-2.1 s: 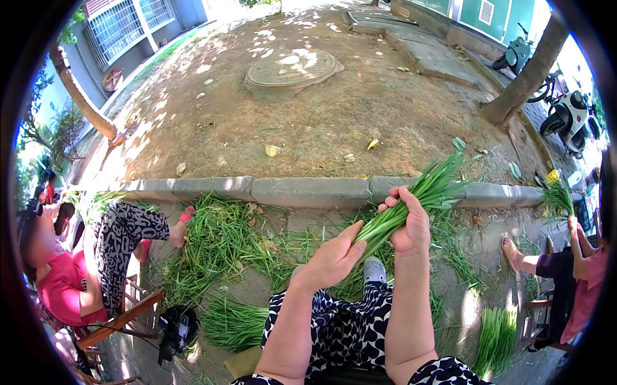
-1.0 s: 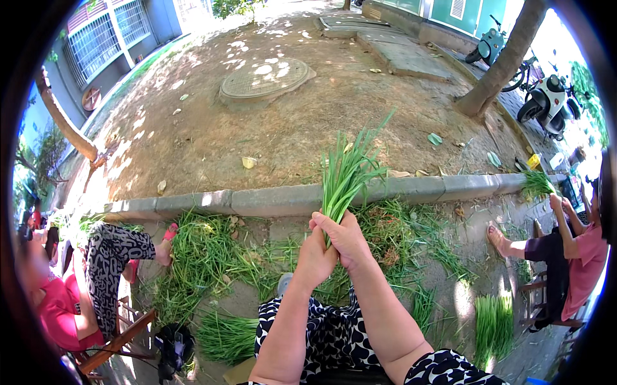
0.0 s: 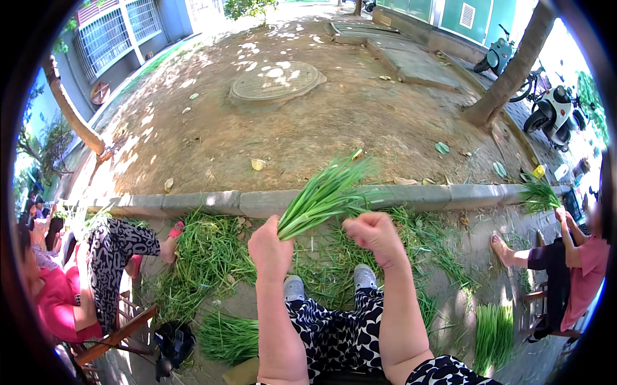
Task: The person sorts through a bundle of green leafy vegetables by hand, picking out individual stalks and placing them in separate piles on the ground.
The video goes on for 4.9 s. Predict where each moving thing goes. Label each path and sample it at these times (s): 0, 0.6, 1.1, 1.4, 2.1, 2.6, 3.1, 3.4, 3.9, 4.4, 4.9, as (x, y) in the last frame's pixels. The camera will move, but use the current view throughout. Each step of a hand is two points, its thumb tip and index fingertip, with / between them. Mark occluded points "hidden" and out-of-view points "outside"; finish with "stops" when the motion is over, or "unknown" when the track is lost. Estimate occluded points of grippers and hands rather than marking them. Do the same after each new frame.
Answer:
bunch of green chives: (318, 200) (317, 202) (319, 205) (308, 200) (301, 198) (300, 199) (292, 197) (295, 195) (301, 194) (298, 193) (309, 207)
left hand: (289, 230)/(283, 228) (284, 235)/(279, 229) (287, 237)/(283, 232) (278, 236)/(273, 228) (276, 235)/(270, 235) (273, 235)/(268, 234) (266, 237)/(261, 233) (270, 237)/(265, 232) (276, 236)/(271, 231) (274, 234)/(270, 231) (283, 237)/(279, 234)
right hand: (345, 226)/(347, 230) (365, 204)/(367, 197) (377, 199)/(374, 199) (412, 195)/(409, 191) (360, 208)/(360, 198) (368, 205)/(368, 206) (384, 198)/(384, 196) (380, 200)/(379, 196) (370, 207)/(369, 202) (366, 208)/(363, 207) (403, 200)/(400, 203)

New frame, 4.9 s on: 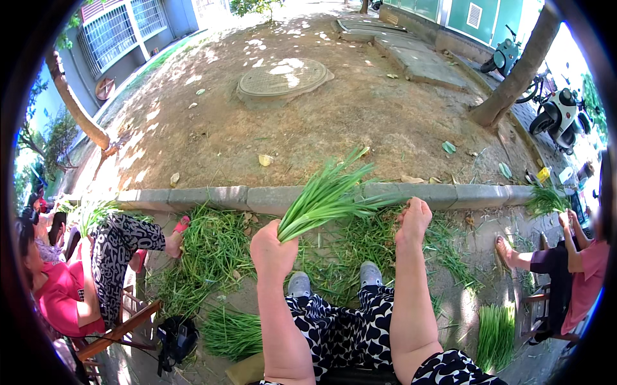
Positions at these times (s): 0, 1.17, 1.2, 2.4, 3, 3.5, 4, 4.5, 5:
bunch of green chives: (320, 202) (353, 219) (359, 224) (431, 329) (455, 288) (252, 295) (240, 324) (211, 336) (248, 332)
left hand: (294, 232)/(289, 229) (331, 248)/(325, 244) (336, 251)/(331, 248) (426, 337)/(429, 325) (436, 328)/(436, 309) (286, 357)/(291, 333) (268, 347)/(272, 343) (233, 333)/(236, 333) (268, 333)/(275, 333)
right hand: (412, 198)/(410, 200) (344, 216)/(336, 219) (350, 218)/(344, 221) (428, 347)/(431, 345) (448, 294)/(441, 283) (249, 333)/(251, 328) (240, 344)/(251, 345) (283, 324)/(274, 311) (317, 295)/(301, 287)

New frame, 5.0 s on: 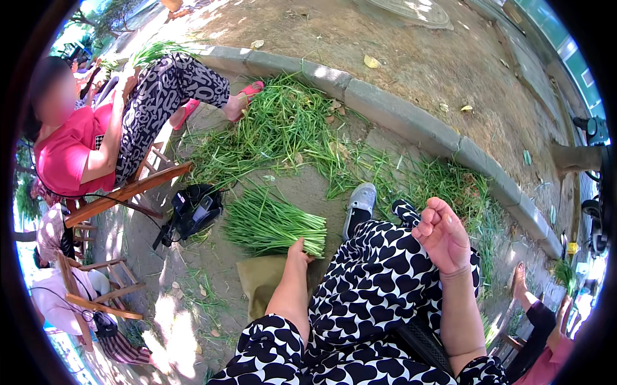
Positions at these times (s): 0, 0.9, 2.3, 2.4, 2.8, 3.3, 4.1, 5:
bunch of green chives: hidden hidden (433, 297) (434, 298) (440, 296) (441, 290) (443, 291) (494, 262)
left hand: (300, 235)/(306, 238) (333, 194)/(332, 189) (464, 229)/(461, 226) (466, 230)/(462, 227) (462, 230)/(461, 228) (463, 237)/(462, 235) (462, 244)/(462, 240) (473, 232)/(470, 224)
right hand: (450, 215)/(432, 199) (518, 229)/(507, 225) (408, 315)/(417, 320) (411, 317)/(417, 321) (418, 317)/(419, 318) (417, 310)/(416, 309) (416, 308)/(417, 310) (492, 252)/(488, 250)

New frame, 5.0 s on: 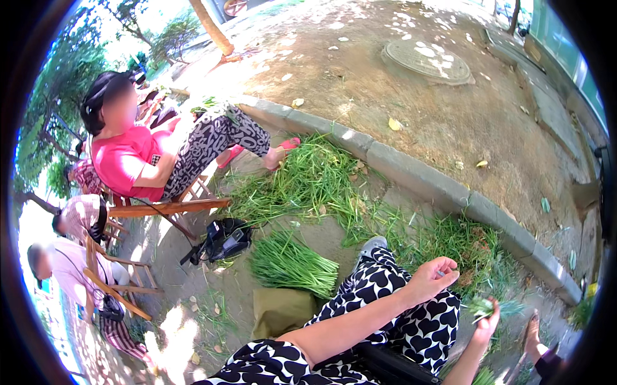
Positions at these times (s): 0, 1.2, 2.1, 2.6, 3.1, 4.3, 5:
bunch of green chives: (492, 309) (504, 191) (466, 173) (492, 196) (492, 203) (489, 198) (501, 192)
left hand: (454, 274)/(454, 267) (477, 231)/(473, 218) (465, 224)/(465, 214) (451, 219)/(465, 190) (457, 220)/(472, 186) (412, 176)/(434, 168) (461, 197)/(466, 199)
right hand: (494, 301)/(491, 300) (478, 205)/(481, 198) (476, 195)/(467, 195) (477, 189)/(467, 191) (480, 193)/(474, 194) (471, 192)/(478, 182) (479, 190)/(484, 184)

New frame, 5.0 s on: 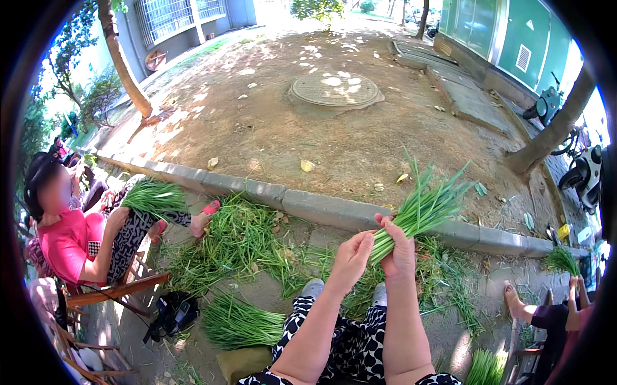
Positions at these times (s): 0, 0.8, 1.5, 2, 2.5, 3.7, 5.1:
bunch of green chives: (415, 217) (381, 207) (359, 202) (350, 200) (341, 199) (354, 203) (379, 210)
left hand: (370, 236)/(378, 234) (381, 262)/(378, 257) (370, 245)/(363, 240) (363, 240)/(358, 236) (359, 242)/(353, 231) (369, 243)/(366, 235) (351, 244)/(349, 232)
right hand: (388, 223)/(394, 213) (382, 228)/(371, 224) (397, 214)/(393, 218) (393, 222)/(394, 220) (393, 223)/(393, 220) (399, 215)/(383, 228) (353, 232)/(350, 226)

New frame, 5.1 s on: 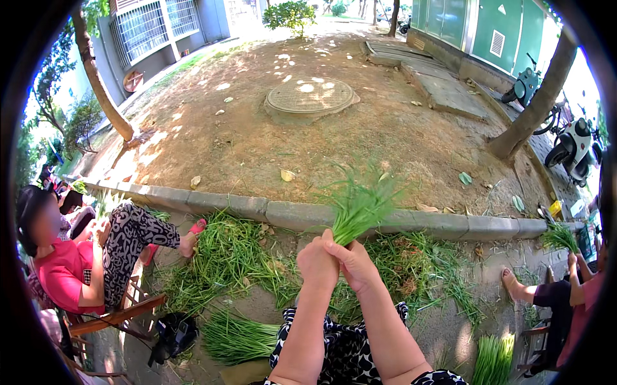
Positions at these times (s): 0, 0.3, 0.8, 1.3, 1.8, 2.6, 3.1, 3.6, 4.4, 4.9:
bunch of green chives: (357, 214) (379, 227) (399, 209) (391, 217) (393, 220) (399, 207) (385, 208) (349, 200) (355, 202) (349, 201)
left hand: (333, 250)/(329, 239) (341, 251)/(343, 232) (342, 249)/(326, 220) (310, 232)/(319, 220) (348, 245)/(339, 218) (359, 270)/(348, 227) (340, 229)/(347, 219) (339, 242)/(333, 230) (333, 245)/(327, 237) (329, 241)/(319, 236)
right hand: (332, 239)/(329, 233) (350, 229)/(348, 228) (368, 228)/(370, 218) (357, 235)/(363, 211) (371, 226)/(374, 208) (349, 241)/(353, 227) (335, 244)/(337, 227) (379, 222)/(381, 226) (370, 227)/(373, 225) (448, 223)/(452, 222)

